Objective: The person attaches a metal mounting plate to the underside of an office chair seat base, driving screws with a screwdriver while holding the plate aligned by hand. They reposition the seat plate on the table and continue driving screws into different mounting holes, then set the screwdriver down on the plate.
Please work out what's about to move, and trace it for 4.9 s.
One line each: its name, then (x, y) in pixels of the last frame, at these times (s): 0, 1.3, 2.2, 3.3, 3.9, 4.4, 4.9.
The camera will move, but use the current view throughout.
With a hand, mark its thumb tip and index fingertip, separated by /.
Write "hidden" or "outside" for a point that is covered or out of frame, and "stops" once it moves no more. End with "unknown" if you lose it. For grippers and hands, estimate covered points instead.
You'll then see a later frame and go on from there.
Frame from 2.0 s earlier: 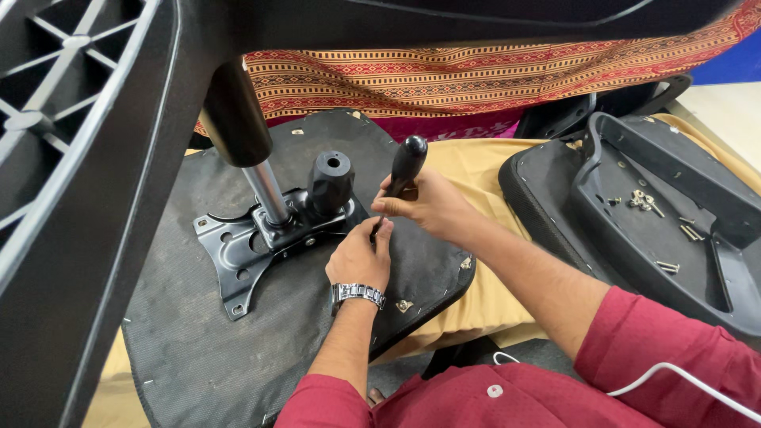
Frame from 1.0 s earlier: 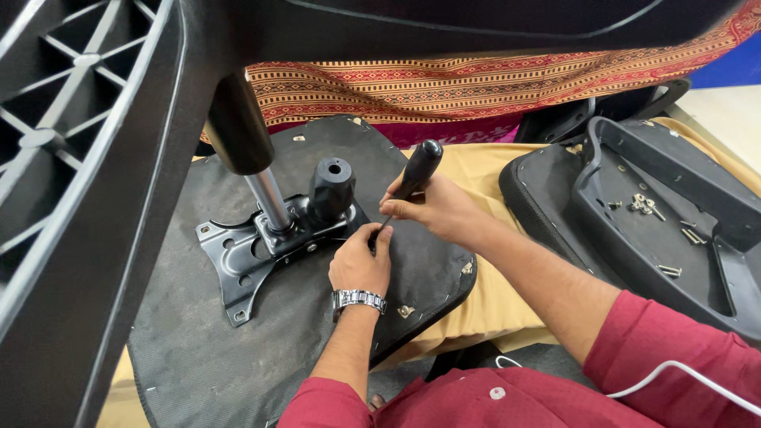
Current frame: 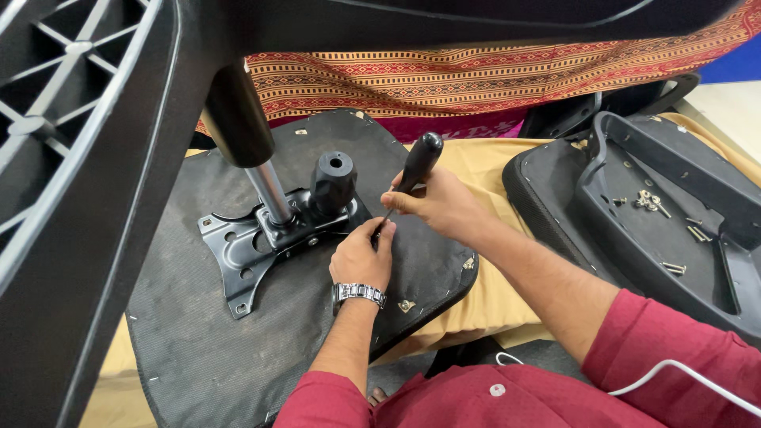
black-handled screwdriver: (410, 176) (404, 177) (396, 174) (410, 175) (395, 172) stops
right hand: (389, 201)/(396, 197) (384, 197)/(387, 190) (379, 202)/(373, 186) (387, 200)/(388, 192) (384, 206)/(373, 190) (383, 207)/(392, 200) (385, 209)/(377, 191)

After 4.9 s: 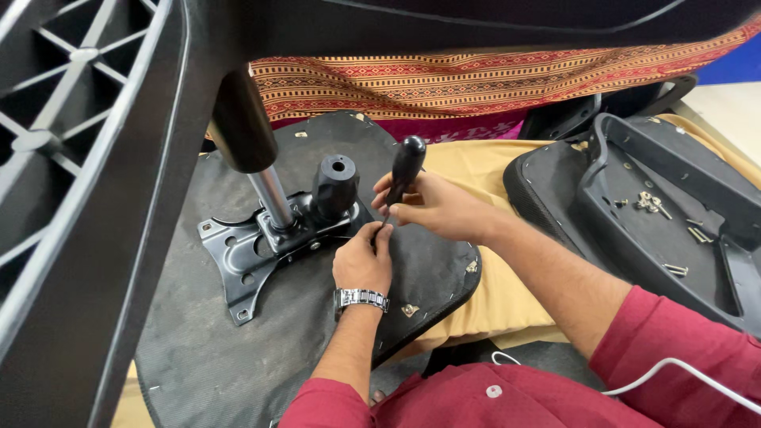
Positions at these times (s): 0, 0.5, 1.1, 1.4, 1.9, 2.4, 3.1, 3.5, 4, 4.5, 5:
right hand: (387, 213)/(379, 194) (385, 211)/(392, 203) (383, 214)/(384, 203) (385, 210)/(380, 203) (386, 205)/(394, 196) (389, 208)/(380, 194) (382, 206)/(379, 192) (385, 213)/(377, 197) (383, 212)/(391, 207) (386, 212)/(379, 193) (388, 211)/(396, 200)

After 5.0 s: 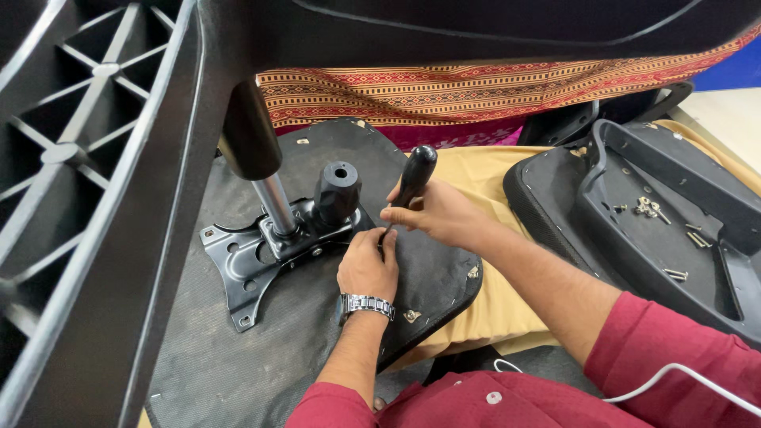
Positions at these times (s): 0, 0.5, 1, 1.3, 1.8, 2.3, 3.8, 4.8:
right hand: (390, 216)/(398, 206) (387, 216)/(386, 198) (387, 216)/(386, 206) (385, 219)/(377, 204) (383, 217)/(382, 205) (381, 219)/(390, 204) (375, 214)/(390, 199) (378, 207)/(392, 199)

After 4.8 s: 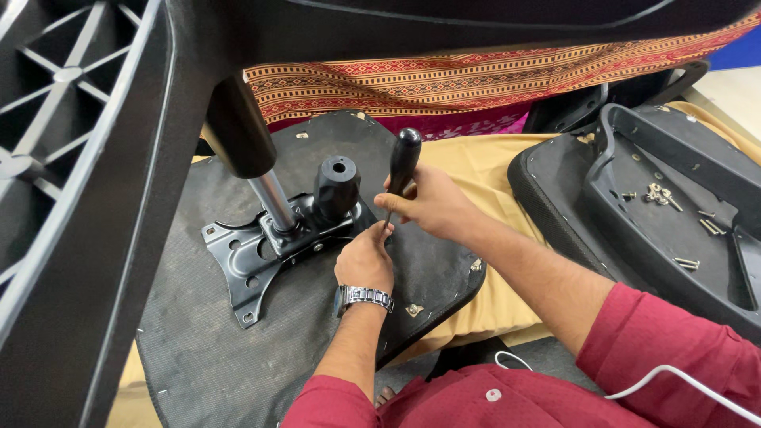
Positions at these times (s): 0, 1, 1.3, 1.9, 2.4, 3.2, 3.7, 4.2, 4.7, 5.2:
black-handled screwdriver: (400, 174) (394, 181) (393, 179) (401, 177) (386, 180) (390, 176) (463, 189) (500, 252) (616, 242) (645, 263)
silver screw: hidden hidden hidden hidden hidden hidden (387, 238) (388, 254) stops
left hand: (385, 228)/(387, 228) (384, 230)/(384, 226) (383, 230)/(382, 226) (386, 227)/(382, 227) (384, 228)/(383, 227) (386, 228)/(385, 227) (381, 237)/(384, 227) (468, 280)/(464, 262) (611, 273)/(609, 263) (666, 279)/(660, 274)
right hand: (376, 201)/(389, 192) (379, 207)/(383, 195) (375, 205)/(382, 193) (374, 202)/(397, 203) (377, 208)/(377, 202) (371, 201)/(385, 188) (438, 196)/(439, 195) (485, 258)/(486, 266) (605, 255)/(611, 261) (644, 276)/(640, 252)

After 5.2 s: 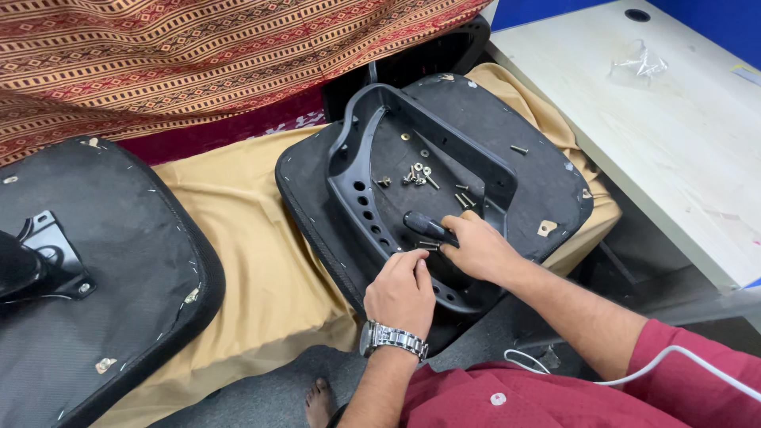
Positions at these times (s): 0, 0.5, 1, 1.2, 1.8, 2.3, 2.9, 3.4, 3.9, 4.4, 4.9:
black-handled screwdriver: (446, 234) (449, 238) (458, 225) (429, 222) (254, 367) (142, 379) (68, 321) (79, 322) (78, 327) (47, 232) outside
silver screw: (429, 248) (441, 252) (450, 254) (415, 253) outside outside outside outside outside outside outside
left hand: (421, 257)/(424, 252) (431, 268)/(434, 263) (429, 289)/(433, 278) (395, 301)/(393, 282) (225, 405)/(210, 378) (121, 406)/(131, 385) outside outside outside (17, 353)/outside (32, 362)/outside
right hand: (443, 248)/(443, 224) (448, 249)/(449, 232) (453, 235)/(461, 220) (422, 234)/(428, 239) (238, 371)/(233, 386) (119, 405)/(127, 401) (47, 349)/(57, 345) (59, 351)/(70, 348) (54, 358)/(69, 355) (28, 247)/(11, 228) outside

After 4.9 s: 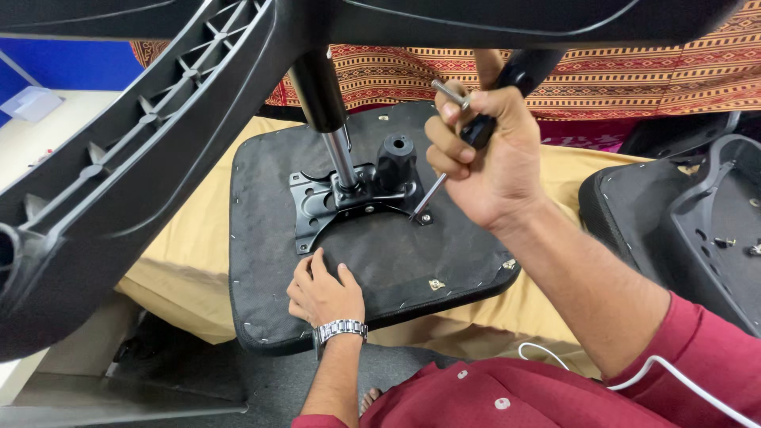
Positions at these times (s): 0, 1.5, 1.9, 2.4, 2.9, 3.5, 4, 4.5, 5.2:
black-handled screwdriver: (485, 122) (438, 294) (450, 279) (448, 265) (404, 289) (353, 293) (334, 253) (323, 256) (331, 234)
black office chair seat with metal plate and wheeled base: (366, 210) (363, 234) (370, 230) (368, 219) (357, 227) (346, 234) (340, 228) (331, 227) (325, 232)
silver screw: (449, 94) (405, 292) (428, 278) (431, 281) (386, 296) (324, 296) (307, 262) (300, 264) (297, 262)
left hand: (344, 268)/(321, 251) (360, 321)/(348, 297) (375, 316)/(360, 295) (374, 308)/(364, 291) (335, 300)/(324, 282) (302, 286)/(301, 270) (294, 263)/(297, 248) (290, 253)/(289, 238) (298, 266)/(296, 259)
right hand: (472, 94)/(468, 55) (417, 293)/(412, 289) (427, 284)/(423, 274) (430, 271)/(425, 266) (388, 301)/(386, 298) (330, 300)/(331, 294) (312, 258)/(315, 260) (301, 264)/(308, 263) (314, 228)/(323, 235)

